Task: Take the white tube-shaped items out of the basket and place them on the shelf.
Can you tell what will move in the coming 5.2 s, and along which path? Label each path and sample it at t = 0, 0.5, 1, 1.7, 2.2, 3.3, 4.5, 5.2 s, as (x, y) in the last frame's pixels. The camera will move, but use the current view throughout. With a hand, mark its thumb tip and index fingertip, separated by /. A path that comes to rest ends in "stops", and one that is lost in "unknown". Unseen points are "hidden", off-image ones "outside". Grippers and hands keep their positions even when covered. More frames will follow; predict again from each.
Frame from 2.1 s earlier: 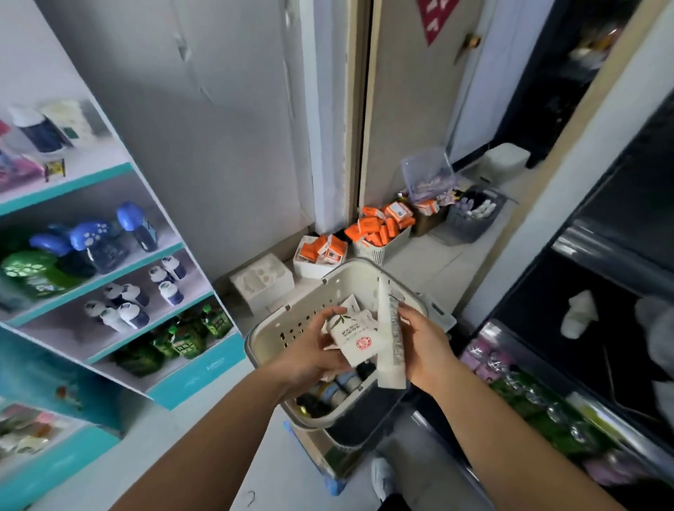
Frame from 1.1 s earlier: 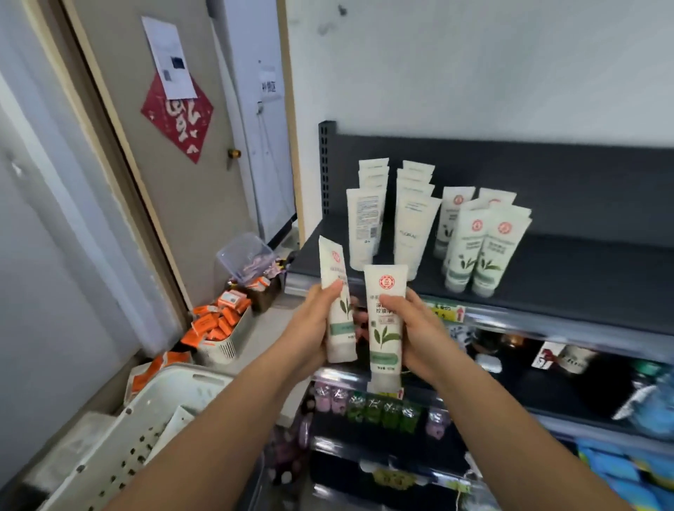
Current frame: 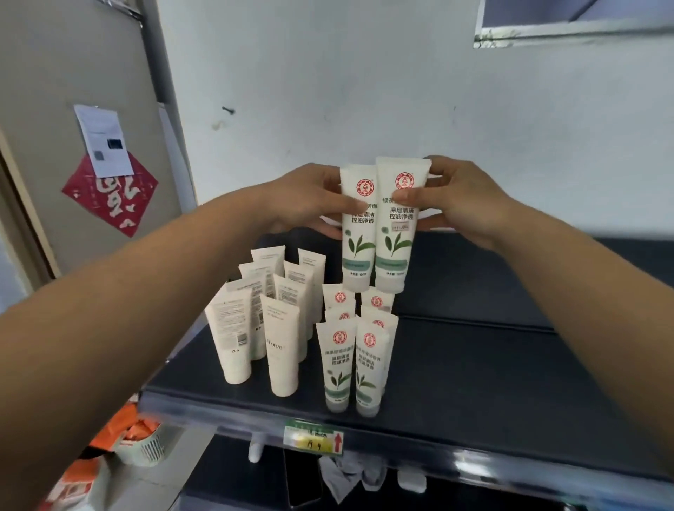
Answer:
white tube with green leaf print: (358, 227) (353, 232) (352, 273) (345, 280) stops
white tube with green leaf print: (398, 224) (387, 234) (378, 276) stops
left hand: (363, 210)/(370, 197) (358, 216)/(357, 206) (352, 271)/(349, 263) (342, 280)/(346, 277) (332, 254)/(341, 237) outside outside outside
right hand: (394, 198)/(395, 180) (386, 216)/(391, 202) (376, 279)/(381, 269) (378, 286)/(379, 281) (383, 261)/(384, 246) (107, 370)/(98, 305) outside outside

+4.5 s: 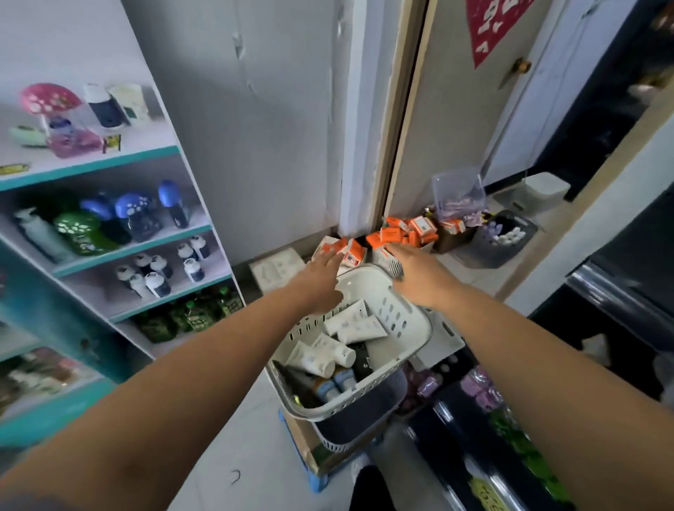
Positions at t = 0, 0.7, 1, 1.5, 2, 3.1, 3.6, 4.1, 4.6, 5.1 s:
short white tube with blue logo: (307, 359) (307, 359) (299, 354) (309, 357) (306, 344) (546, 335) outside hidden outside outside
short white tube with blue logo: (334, 350) (334, 350) (323, 344) (324, 347) (333, 333) (624, 362) outside hidden hidden hidden
left hand: (338, 291)/(338, 247) (321, 353)/(311, 345) (322, 352)/(305, 352) (335, 354)/(313, 365) (329, 346)/(306, 342) (554, 331)/(551, 312) outside unknown
right hand: (395, 280)/(388, 247) (346, 341)/(341, 330) (333, 354)/(330, 339) (330, 362)/(332, 336) (327, 347)/(332, 329) (588, 362)/(616, 328) outside unknown

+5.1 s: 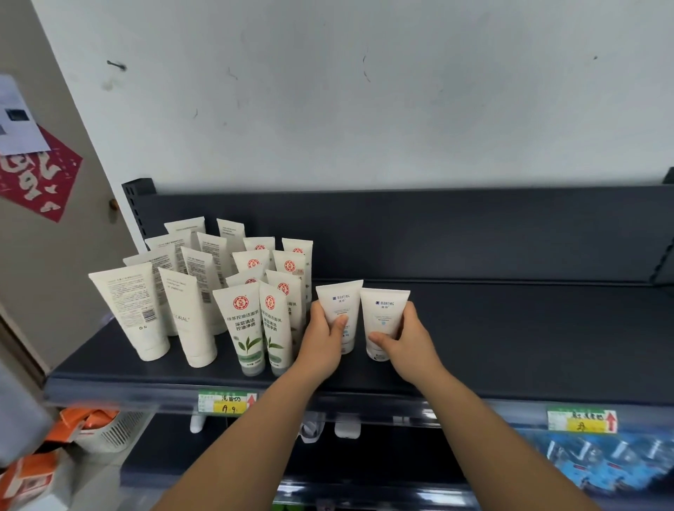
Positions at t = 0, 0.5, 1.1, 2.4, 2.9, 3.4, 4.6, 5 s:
short white tube with blue logo: (339, 313) (343, 301) (343, 297) (343, 289) stops
short white tube with blue logo: (383, 321) (380, 306) (380, 303) (381, 292) stops
left hand: (342, 313)/(334, 305) (345, 302)/(336, 297) (351, 318)/(330, 301) outside outside outside outside outside
right hand: (371, 334)/(385, 312) (371, 318)/(384, 300) (374, 335)/(392, 306) outside/(65, 458) outside outside outside outside

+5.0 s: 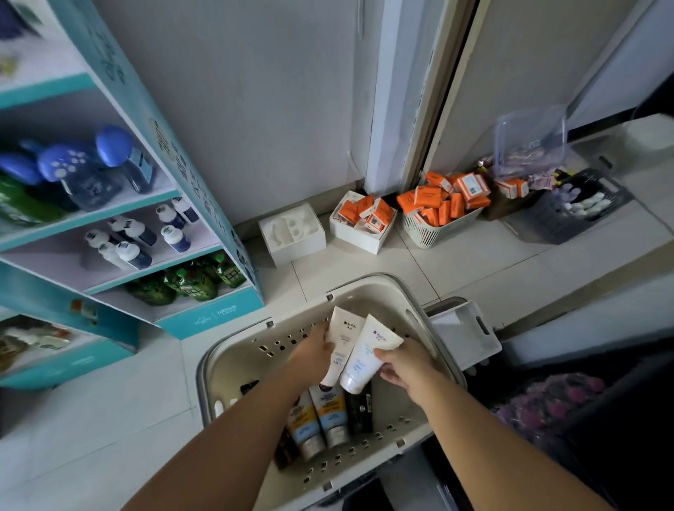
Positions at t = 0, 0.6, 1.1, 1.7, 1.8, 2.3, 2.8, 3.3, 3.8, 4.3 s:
short white tube with blue logo: (340, 343) (321, 396) outside hidden hidden hidden hidden hidden hidden hidden
short white tube with blue logo: (369, 354) (374, 439) outside hidden hidden hidden hidden hidden hidden hidden
left hand: (330, 341)/(329, 325) (309, 393)/(314, 368) outside unknown
right hand: (374, 355)/(378, 345) (389, 426)/(392, 403) outside unknown

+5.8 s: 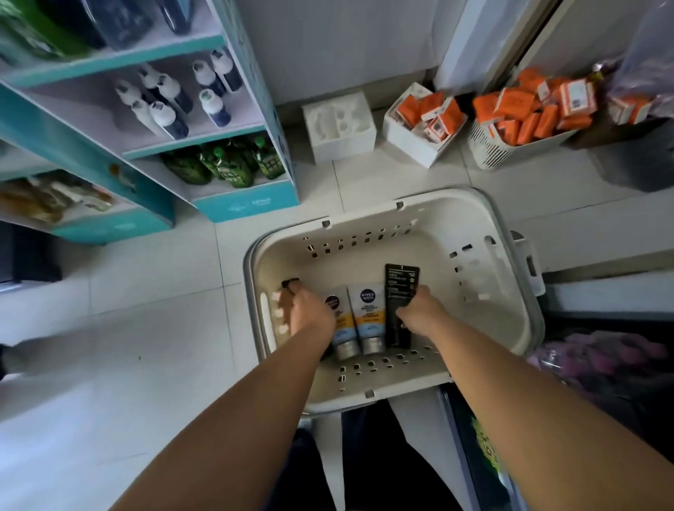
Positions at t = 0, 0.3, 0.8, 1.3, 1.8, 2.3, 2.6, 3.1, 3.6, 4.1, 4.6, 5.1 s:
black and green tube: (291, 287) (296, 295) (323, 282) (347, 298) (476, 494) hidden hidden hidden hidden hidden hidden hidden
black and green tube: (399, 305) (400, 304) (409, 286) (423, 303) outside hidden hidden hidden hidden hidden hidden hidden
left hand: (315, 313)/(296, 288) (328, 314)/(293, 293) (324, 295)/(316, 281) (345, 280)/(329, 269) (526, 467)/(527, 507) unknown
right hand: (399, 310)/(412, 296) (393, 312)/(414, 296) (398, 297)/(410, 281) (403, 311)/(416, 291) outside unknown

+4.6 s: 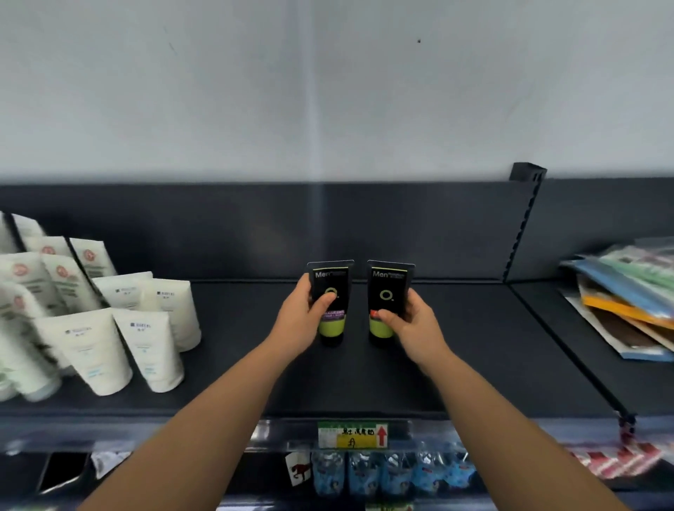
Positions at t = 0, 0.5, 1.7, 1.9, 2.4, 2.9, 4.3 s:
left hand: (331, 293)/(331, 278) (311, 353)/(293, 312) outside outside outside outside outside
right hand: (378, 314)/(383, 291) (387, 354)/(399, 345) outside outside outside outside outside

